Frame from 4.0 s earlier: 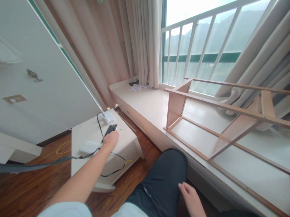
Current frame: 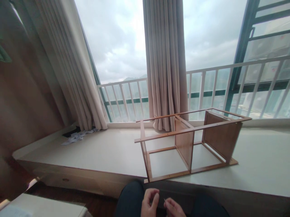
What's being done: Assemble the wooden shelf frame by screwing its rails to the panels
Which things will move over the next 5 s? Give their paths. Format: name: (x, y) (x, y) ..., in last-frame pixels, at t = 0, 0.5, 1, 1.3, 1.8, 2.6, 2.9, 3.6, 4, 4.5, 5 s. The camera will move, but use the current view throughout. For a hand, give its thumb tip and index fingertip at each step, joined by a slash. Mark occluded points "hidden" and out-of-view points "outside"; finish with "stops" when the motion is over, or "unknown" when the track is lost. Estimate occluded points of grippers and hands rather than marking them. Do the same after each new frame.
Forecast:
small metal screw: hidden hidden hidden (156, 143) (141, 138) stops
metal hex key: hidden hidden hidden (163, 141) (147, 137) (146, 135) (147, 138) (148, 137) (162, 171) hidden hidden
left hand: (158, 193)/(159, 193) (139, 146)/(136, 139) (140, 140)/(142, 137) (141, 142)/(140, 137) (142, 143)/(140, 139) (143, 142)/(141, 140) (143, 142)/(141, 141) (142, 141)/(141, 139) (124, 155)/(127, 153) (115, 189)/(114, 190) (122, 210)/(119, 206)

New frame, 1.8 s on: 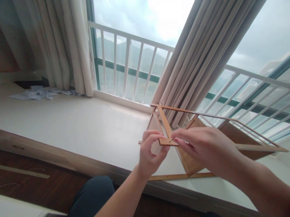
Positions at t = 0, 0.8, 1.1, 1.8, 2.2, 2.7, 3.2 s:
metal hex key: (190, 145) (186, 140) (184, 145) (189, 144) (212, 216) hidden hidden
left hand: (167, 147)/(164, 139) (169, 147)/(165, 142) (170, 146)/(165, 143) (170, 146)/(165, 139) (130, 158)/(132, 151) (98, 195)/(94, 194) outside
right hand: (178, 140)/(174, 142) (171, 140)/(174, 145) (172, 142)/(172, 145) (175, 142)/(168, 135) (191, 208)/(182, 201) outside outside

